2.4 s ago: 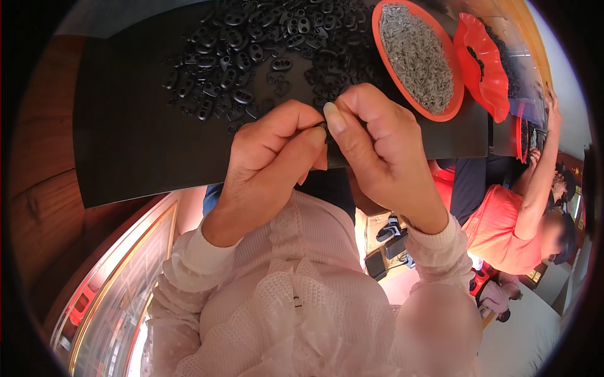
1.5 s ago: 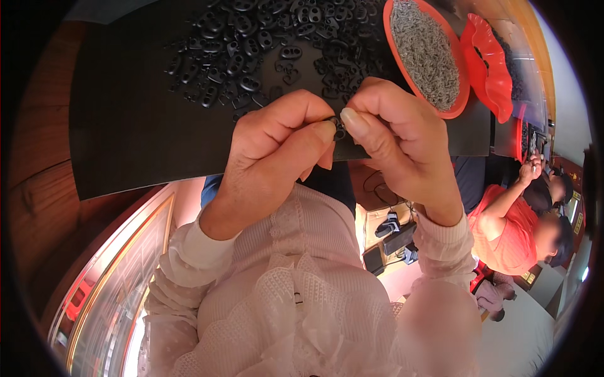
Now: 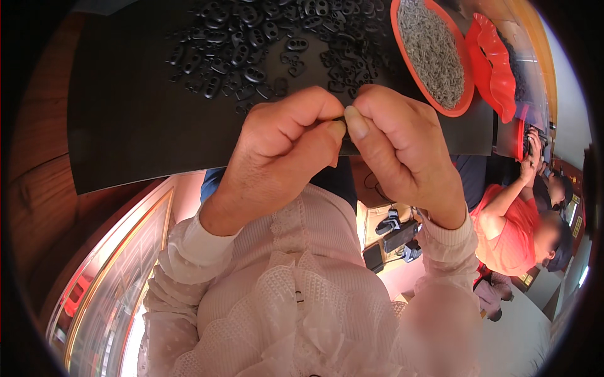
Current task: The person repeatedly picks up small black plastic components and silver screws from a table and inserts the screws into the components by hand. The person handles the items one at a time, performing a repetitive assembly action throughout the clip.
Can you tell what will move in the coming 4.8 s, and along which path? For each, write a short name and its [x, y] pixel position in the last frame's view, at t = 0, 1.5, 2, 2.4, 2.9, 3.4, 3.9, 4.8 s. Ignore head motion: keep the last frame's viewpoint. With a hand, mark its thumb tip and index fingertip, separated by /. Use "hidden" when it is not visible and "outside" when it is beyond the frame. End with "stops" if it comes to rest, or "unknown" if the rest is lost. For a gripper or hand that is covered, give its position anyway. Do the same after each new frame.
black plastic cord-lock plunger: [341, 121] [332, 129] [336, 137] [335, 132] [325, 121] [328, 122] [330, 122] [327, 116]
small silver spring: hidden [347, 127] [350, 135] [348, 130] [337, 115] [339, 115] [340, 118] hidden
black oval cord-lock housing: [296, 44] [296, 44] [319, 43] [330, 53] [347, 69] [354, 104] [353, 110] [341, 115]
left hand: [334, 128]/[338, 137] [322, 129]/[330, 142] [321, 139]/[326, 148] [320, 134]/[328, 142] [305, 120]/[321, 127] [317, 119]/[324, 129] [317, 129]/[326, 135] [324, 122]/[329, 132]
right hand: [351, 124]/[362, 124] [318, 48]/[323, 38] [332, 53]/[326, 35] [334, 55]/[335, 40] [348, 55]/[360, 77] [356, 84]/[359, 104] [353, 93]/[361, 108] [342, 99]/[352, 107]

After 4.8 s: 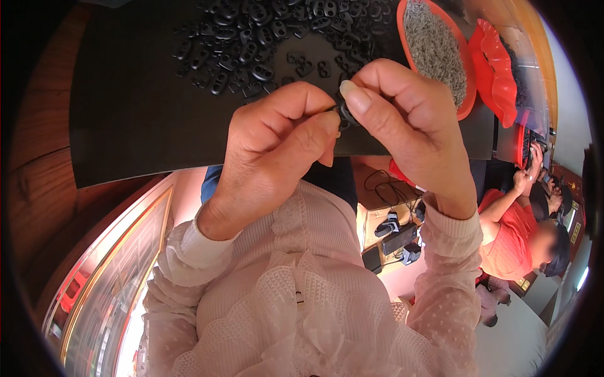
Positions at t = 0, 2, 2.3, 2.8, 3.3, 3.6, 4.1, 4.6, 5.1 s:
black oval cord-lock housing: [348, 112] [342, 129] [344, 130] [345, 131] [346, 130] [348, 141] stops
left hand: [332, 118]/[336, 128] [322, 109]/[331, 124] [327, 110]/[335, 124] [333, 113]/[339, 127] [333, 110]/[339, 128] [336, 124]/[324, 149] [336, 125]/[319, 150] [337, 121]/[327, 150] [339, 122]/[328, 152]
right hand: [350, 97]/[358, 105] [330, 153]/[357, 111] [332, 150]/[368, 120] [336, 149]/[371, 131] [325, 152]/[369, 123] [325, 160]/[368, 135] [326, 157]/[363, 135] [332, 175]/[359, 133] [333, 158]/[366, 136]

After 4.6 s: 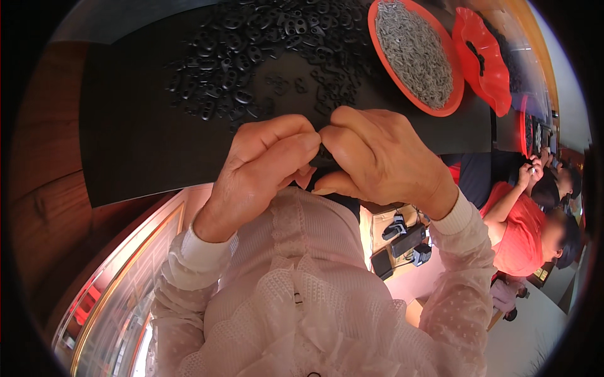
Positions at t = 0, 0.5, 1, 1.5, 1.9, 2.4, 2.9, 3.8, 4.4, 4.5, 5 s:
black oval cord-lock housing: [324, 153] [324, 155] [324, 139] [325, 147] [326, 144] hidden hidden hidden hidden hidden hidden
left hand: [310, 137]/[303, 165] [312, 137]/[306, 166] [304, 121]/[308, 153] [304, 132]/[305, 159] [307, 130]/[309, 160] [314, 140]/[311, 163] [312, 136]/[306, 162] [313, 136]/[308, 157] [318, 153]/[310, 167] [316, 151]/[309, 167] [305, 128]/[314, 144]
right hand: [315, 187]/[334, 145] [315, 171]/[343, 147] [313, 164]/[334, 127] [317, 166]/[332, 137] [339, 133]/[345, 137] [510, 57]/[502, 57] [335, 31]/[331, 23] [328, 58]/[319, 41] [320, 95]/[321, 85] [320, 94]/[321, 84] [337, 131]/[331, 114]

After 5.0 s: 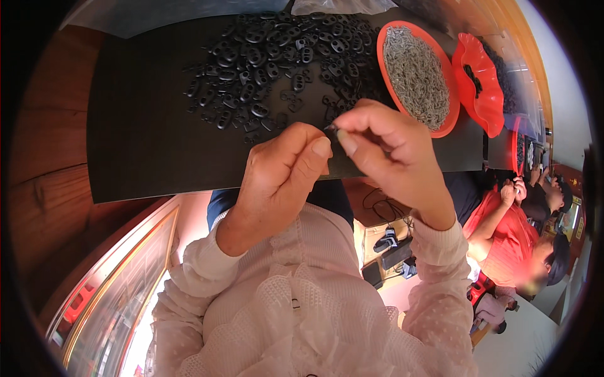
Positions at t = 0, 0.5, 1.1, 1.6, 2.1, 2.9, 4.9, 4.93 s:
black plastic cord-lock plunger: [331, 131] [325, 153] [327, 153] [326, 159] [334, 164] [333, 165] [331, 154] [330, 154]
left hand: [321, 143]/[326, 157] [314, 139]/[317, 167] [323, 160]/[321, 168] [322, 167]/[324, 167] [325, 166]/[321, 173] [325, 168]/[321, 174] [320, 156]/[328, 165] [320, 156]/[328, 165]
right hand: [347, 146]/[344, 132] [327, 169]/[344, 158] [334, 159]/[353, 162] [336, 162]/[354, 163] [410, 78]/[416, 76] [418, 76]/[421, 74] [345, 146]/[349, 146] [344, 147]/[349, 146]

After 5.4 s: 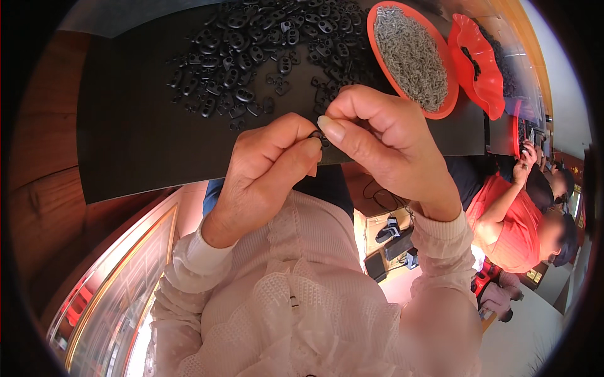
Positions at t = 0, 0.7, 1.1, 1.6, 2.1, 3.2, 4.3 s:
black plastic cord-lock plunger: [320, 139] [317, 140] [316, 142] [319, 147] [320, 150] [325, 150] [317, 144]
small silver spring: [324, 135] [321, 134] [323, 139] [326, 146] [330, 147] [335, 146] [325, 138]
black oval cord-lock housing: [285, 64] [285, 64] [285, 64] [285, 64] [285, 64] [305, 63] [343, 127]
left hand: [309, 143]/[320, 149] [306, 142]/[317, 148] [311, 146]/[310, 158] [309, 152]/[310, 160] [314, 155]/[311, 163] [313, 154]/[311, 165] [306, 144]/[308, 158]
right hand: [328, 127]/[338, 131] [325, 134]/[332, 126] [323, 137]/[336, 135] [328, 142]/[339, 135] [336, 119]/[347, 124] [313, 70]/[317, 58] [341, 114]/[368, 133]

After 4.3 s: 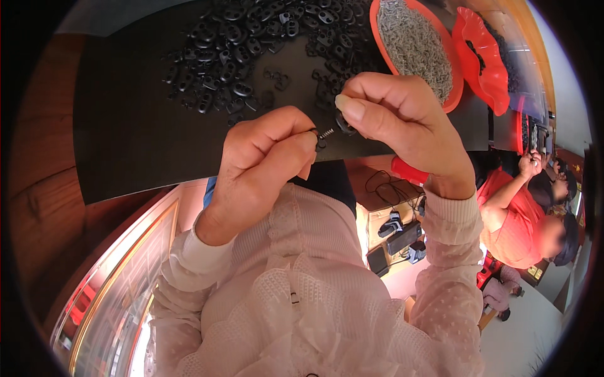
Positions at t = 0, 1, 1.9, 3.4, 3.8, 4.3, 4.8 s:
black oval cord-lock housing: [345, 123] [334, 131] [326, 132] [315, 139] [323, 144] [322, 148] [317, 145]
left hand: [306, 139]/[310, 155] [313, 139]/[316, 152] [317, 134]/[314, 157] [308, 118]/[319, 136] [309, 127]/[307, 149] [306, 136]/[298, 162] [301, 134]/[294, 158]
right hand: [343, 108]/[372, 128] [332, 118]/[358, 132] [326, 117]/[355, 126] [307, 157]/[331, 120] [317, 161]/[346, 130] [305, 167]/[343, 137] [298, 165]/[336, 140]

